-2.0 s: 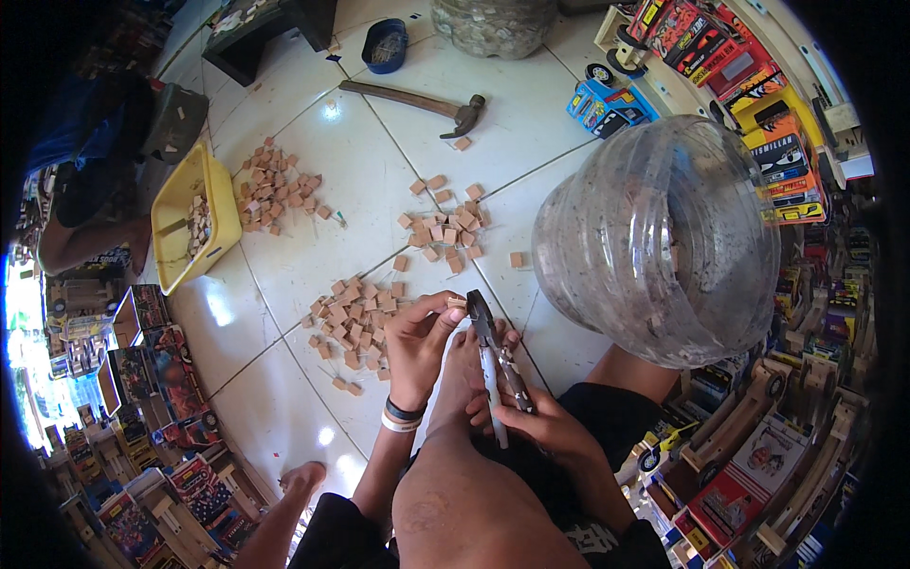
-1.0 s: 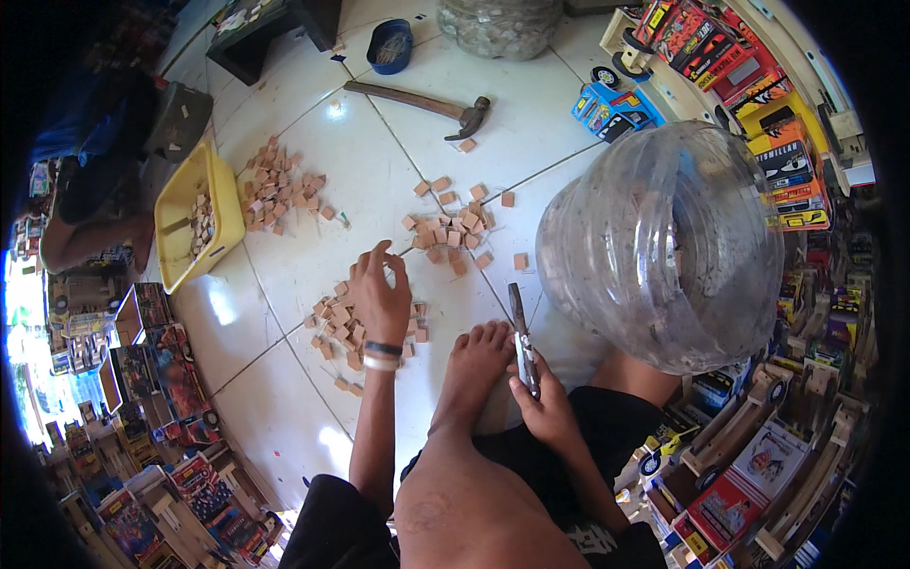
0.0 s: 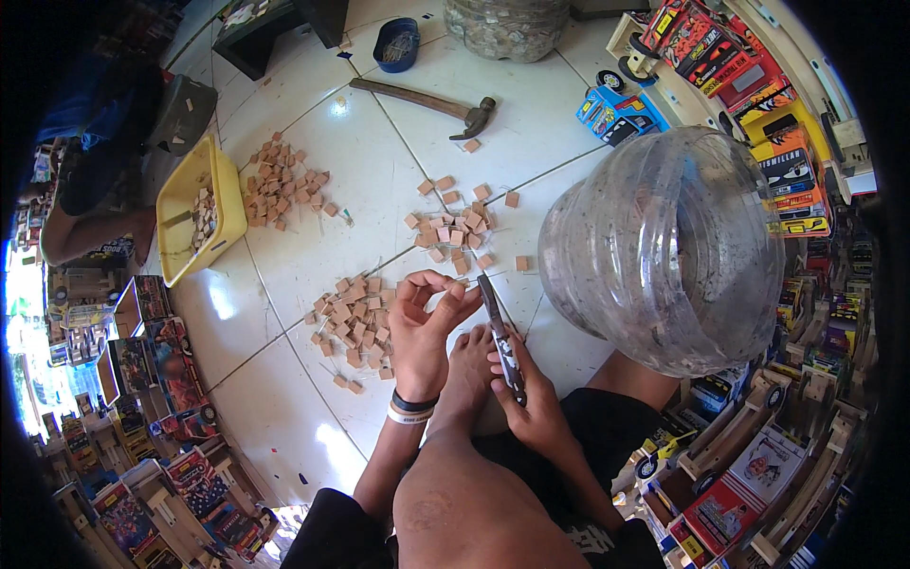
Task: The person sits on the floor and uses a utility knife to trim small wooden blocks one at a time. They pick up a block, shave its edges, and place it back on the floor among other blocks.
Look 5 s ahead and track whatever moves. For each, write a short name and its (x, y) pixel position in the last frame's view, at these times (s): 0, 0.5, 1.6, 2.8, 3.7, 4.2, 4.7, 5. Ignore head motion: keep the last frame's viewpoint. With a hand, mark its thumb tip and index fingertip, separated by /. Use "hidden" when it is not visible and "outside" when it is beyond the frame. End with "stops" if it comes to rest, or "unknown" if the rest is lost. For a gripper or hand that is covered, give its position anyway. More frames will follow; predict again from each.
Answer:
metal cutting pliers: (502, 340) (502, 342) (486, 326) (504, 356) (499, 366) (511, 360) stops
small square wooden block: (456, 289) (458, 291) (455, 280) (442, 305) (453, 302) (460, 302) (467, 305) (469, 305)
left hand: (454, 287)/(447, 282) (456, 290)/(454, 281) (447, 285)/(450, 277) (447, 305)/(452, 301) (458, 309)/(467, 296) (461, 306)/(464, 299) (468, 314)/(472, 305) (468, 313)/(471, 307)
right hand: (495, 384)/(505, 335) (496, 385)/(509, 335) (501, 376)/(508, 313) (508, 398)/(515, 339) (512, 422)/(485, 400) (513, 405)/(503, 381) (506, 408)/(494, 388) (508, 410)/(495, 390)

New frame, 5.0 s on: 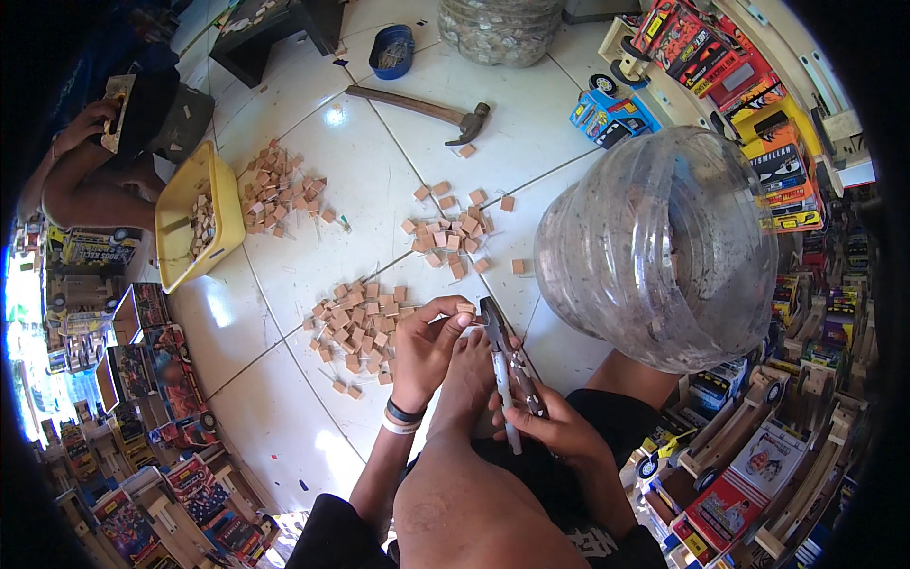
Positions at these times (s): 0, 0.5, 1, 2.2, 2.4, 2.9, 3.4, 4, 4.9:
metal cutting pliers: (505, 360) (504, 358) (541, 341) (489, 348) (496, 351) (494, 351) (491, 351) (482, 355) (501, 348)
small square wooden block: hidden hidden hidden (419, 310) (447, 312) (451, 308) (446, 306) (444, 296) (429, 301)
left hand: (466, 316)/(468, 310) (467, 317)/(470, 309) (448, 291)/(446, 274) (428, 312)/(425, 303) (454, 314)/(453, 302) (457, 310)/(456, 301) (449, 309)/(454, 297) (451, 301)/(449, 288) (425, 292)/(434, 294)
right hand: (508, 411)/(494, 392) (493, 409)/(491, 389) (528, 373)/(533, 348) (504, 391)/(493, 336) (509, 386)/(503, 335) (505, 388)/(501, 335) (497, 389)/(499, 337) (484, 402)/(486, 346) (517, 382)/(508, 329)

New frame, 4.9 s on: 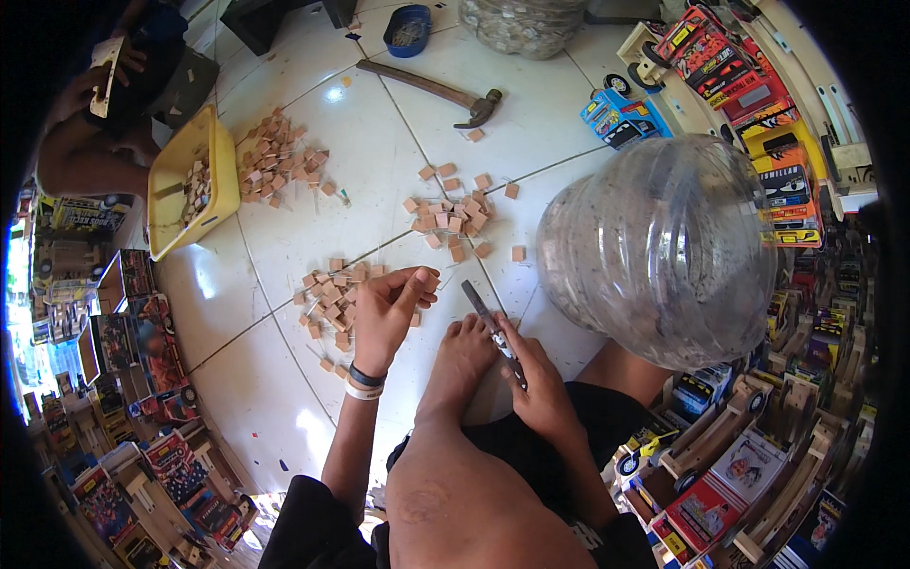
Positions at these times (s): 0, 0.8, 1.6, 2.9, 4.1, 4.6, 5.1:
metal cutting pliers: (496, 334) (489, 345) (484, 342) (515, 344) (497, 356) (538, 341) (520, 322)
small square wooden block: (428, 282) (436, 291) (429, 288) (440, 289) (472, 305) (413, 244) (369, 199)
left hand: (425, 272)/(433, 275) (436, 281)/(441, 289) (442, 298)/(439, 288) (440, 289)/(445, 286) (466, 308)/(469, 300) (425, 284)/(426, 267) (377, 275)/(369, 263)
right hand: (509, 370)/(505, 316) (495, 382)/(498, 328) (488, 380)/(494, 328) (507, 386)/(513, 332) (482, 400)/(476, 384) (509, 376)/(518, 342) (502, 344)/(504, 323)

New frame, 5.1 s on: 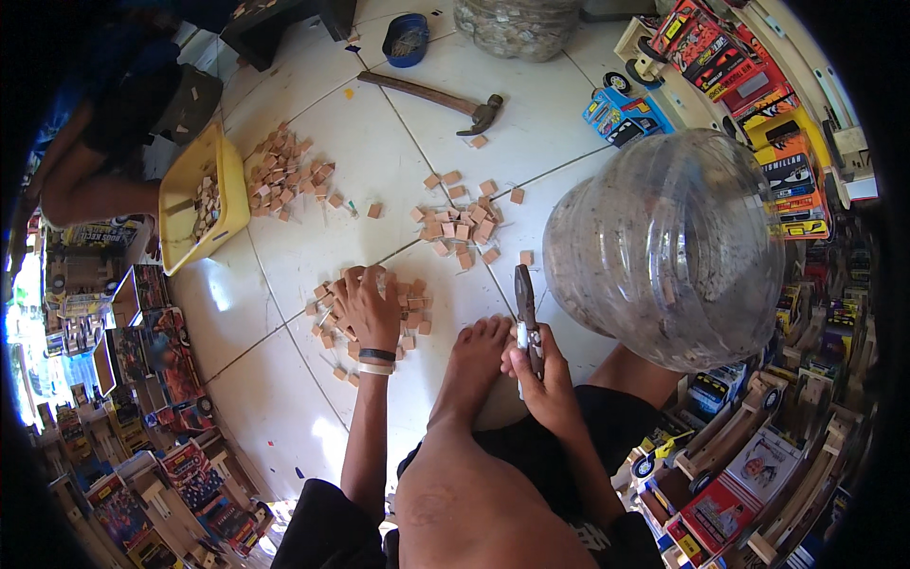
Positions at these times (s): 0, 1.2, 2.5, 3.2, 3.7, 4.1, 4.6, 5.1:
metal cutting pliers: (529, 327) (507, 340) (495, 347) (510, 334) (506, 337) (499, 343) (497, 354) (513, 350)
small square wooden block: hidden (469, 298) (466, 291) (445, 286) (452, 293) (443, 296) (462, 294) (471, 291)
left hand: (387, 284)/(379, 273) (470, 307)/(476, 294) (464, 295)/(469, 285) (447, 285)/(453, 294) (453, 294)/(455, 303) (467, 294)/(470, 285) (456, 293)/(469, 285) (469, 296)/(474, 290)
right hand: (511, 350)/(514, 329) (506, 362)/(512, 322) (492, 375)/(497, 325) (516, 362)/(515, 311) (508, 366)/(509, 313) (502, 370)/(501, 316) (493, 388)/(484, 375) (508, 382)/(506, 346)

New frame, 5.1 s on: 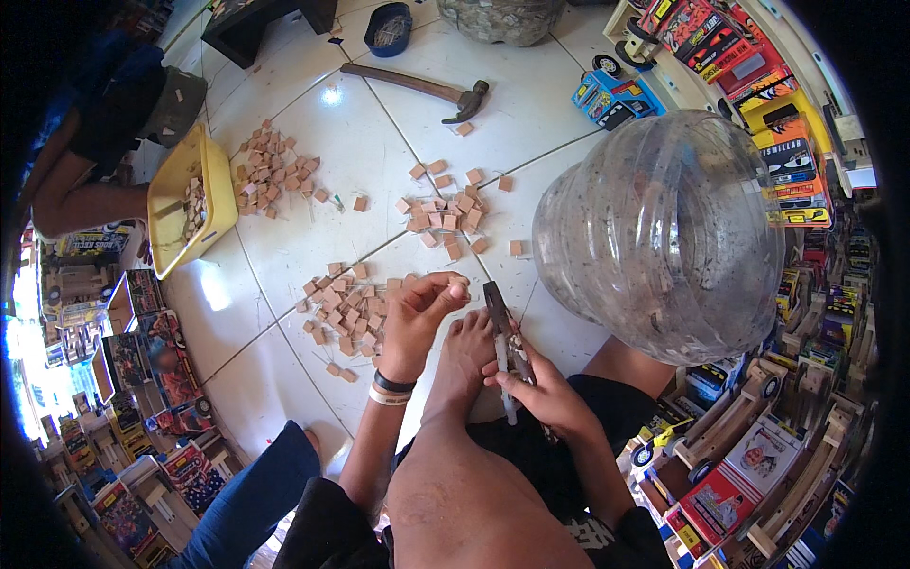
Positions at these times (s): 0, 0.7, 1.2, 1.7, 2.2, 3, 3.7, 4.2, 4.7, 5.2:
metal cutting pliers: (505, 341) (499, 345) (498, 344) (525, 331) (508, 326) (494, 332) (492, 339) (484, 332) (501, 330) (490, 339)
left hand: (457, 288)/(462, 282) (469, 301)/(473, 294) (472, 303)/(476, 295) (459, 291)/(458, 272) (357, 271)/(352, 259) (457, 303)/(457, 288) (461, 292)/(461, 279) (449, 298)/(449, 290) (438, 289)/(441, 296) (443, 301)/(444, 311)
right hand: (500, 374)/(497, 337) (494, 380)/(486, 363) (484, 376)/(478, 377) (508, 350)/(507, 337) (499, 353)/(504, 327) (493, 359)/(505, 320) (484, 367)/(488, 324) (501, 361)/(501, 310) (508, 356)/(506, 308) (499, 363)/(498, 318)

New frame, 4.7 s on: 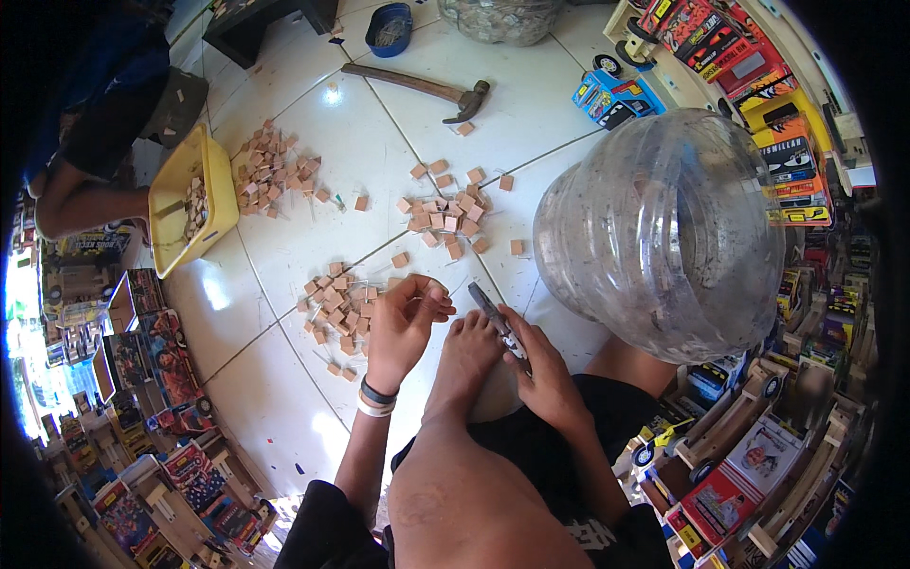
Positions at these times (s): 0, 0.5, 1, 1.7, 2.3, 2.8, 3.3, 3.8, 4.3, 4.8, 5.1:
metal cutting pliers: (502, 330) (491, 339) stops
left hand: (439, 289)/(442, 295) (444, 301)/(445, 311) stops
right hand: (508, 356)/(507, 307) (500, 362)/(499, 318) (484, 363)/(489, 320) (488, 362)/(489, 318) (485, 363)/(489, 318) (485, 362)/(492, 318) stops

